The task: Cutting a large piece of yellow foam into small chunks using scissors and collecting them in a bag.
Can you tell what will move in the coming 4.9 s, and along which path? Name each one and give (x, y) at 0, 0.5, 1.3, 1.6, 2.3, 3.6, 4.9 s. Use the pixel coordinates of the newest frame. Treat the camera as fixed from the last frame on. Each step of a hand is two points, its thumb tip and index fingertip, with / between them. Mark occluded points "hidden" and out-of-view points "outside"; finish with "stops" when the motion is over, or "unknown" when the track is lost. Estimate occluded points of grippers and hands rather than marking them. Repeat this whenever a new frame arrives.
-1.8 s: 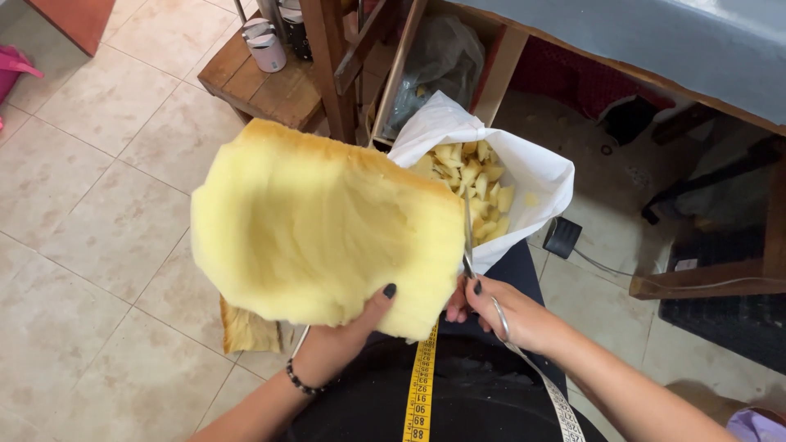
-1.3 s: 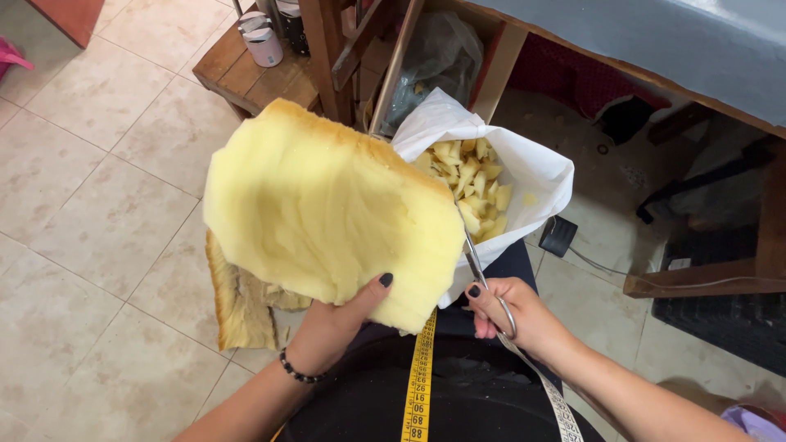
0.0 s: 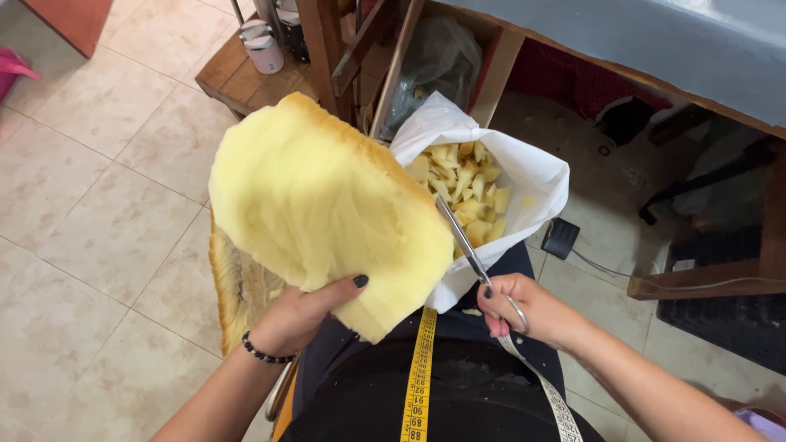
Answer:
large yellow foam sheet: (329, 211) (343, 218) (321, 226) (327, 217) (337, 225) (357, 224) (324, 209)
left hand: (363, 276)/(367, 247) (379, 274)/(379, 247) (388, 290)/(358, 246) (394, 283)/(377, 237) (383, 285)/(385, 257) (385, 292)/(387, 249) (388, 276)/(371, 242)
right hand: (479, 283)/(492, 319) (464, 276)/(466, 314) (449, 291)/(465, 302) (454, 279)/(469, 324) (458, 281)/(468, 323) (461, 278)/(477, 323) (468, 287)/(470, 318)

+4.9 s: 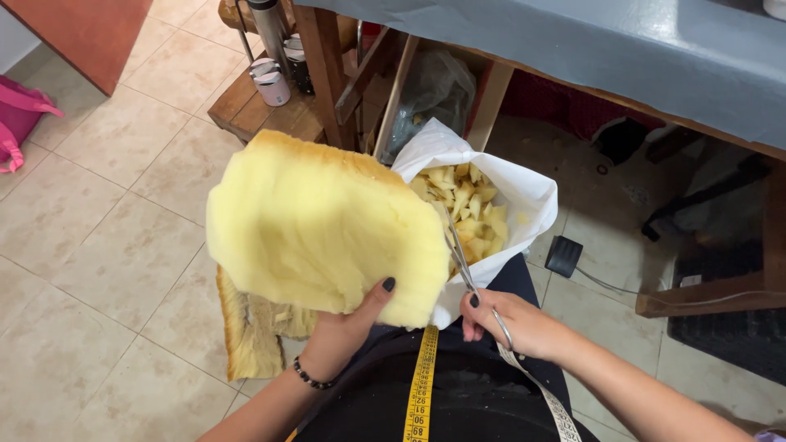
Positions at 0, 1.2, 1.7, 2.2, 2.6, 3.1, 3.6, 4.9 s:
large yellow foam sheet: (327, 228) (346, 241) (348, 200) outside hidden hidden hidden hidden
metal scissors: (465, 271) (452, 263) (486, 255) (509, 279) (570, 250) (561, 268) (522, 259) (523, 264)
left hand: (388, 290)/(372, 258) (392, 307)/(379, 265) (379, 277)/(376, 227) outside (487, 179)/(503, 181) (448, 201)/(457, 203) (455, 221)/(463, 228) (433, 233)/(437, 231)
right hand: (466, 299)/(470, 331) (454, 286)/(468, 328) (509, 257)/(489, 307) (500, 298)/(493, 319) (578, 268)/(546, 306) (560, 313)/(561, 311) (527, 296)/(578, 255) (535, 286)/(576, 309)

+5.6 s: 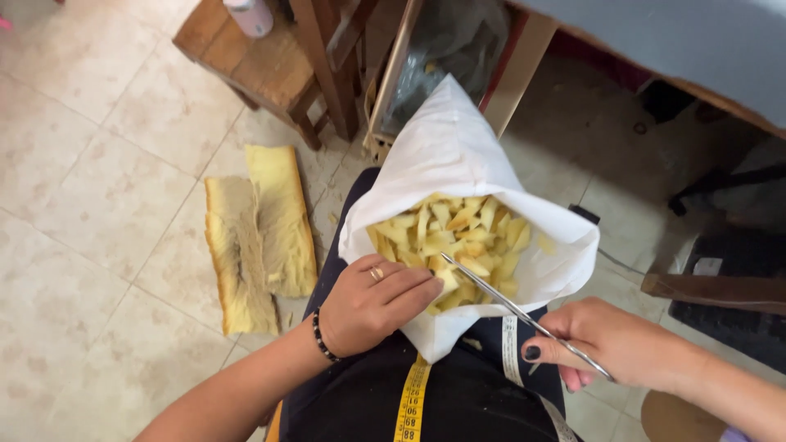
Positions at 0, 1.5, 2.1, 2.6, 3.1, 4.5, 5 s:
metal scissors: (518, 313) hidden hidden (638, 247) (675, 153) (655, 67) outside
yellow foam wedge: hidden hidden hidden hidden hidden (610, 59) outside
left hand: (427, 286)/(438, 283) (472, 235)/(459, 239) outside outside (607, 38)/(606, 22) (588, 27)/(608, 9) outside

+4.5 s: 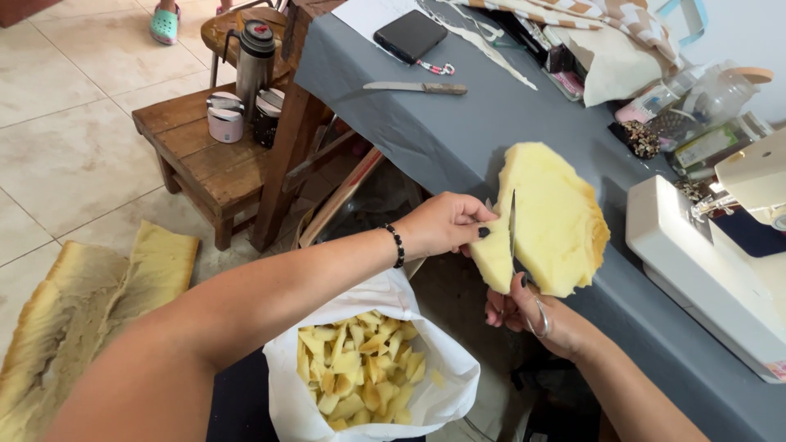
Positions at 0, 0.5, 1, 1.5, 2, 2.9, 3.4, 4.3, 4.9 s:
large yellow foam sheet: (549, 219) (557, 244) stops
metal scissors: (515, 264) (518, 229) (542, 256) outside (387, 435) (389, 434) outside outside (385, 438)
yellow foam wedge: (494, 252) (484, 217) (424, 319) (344, 415) (337, 421) (340, 404) (346, 409) (344, 412) (339, 406)
left hand: (484, 231)/(494, 226) (474, 199)/(476, 181) (408, 315)/(429, 288) (340, 434)/(319, 410) (335, 436)/(341, 410) (345, 414)/(340, 390) (357, 417)/(352, 397) (339, 428)/(340, 397) (341, 411)/(328, 390)
right hand: (515, 269)/(498, 315) (517, 239)/(515, 287) (578, 274)/(514, 308) outside outside outside outside outside outside

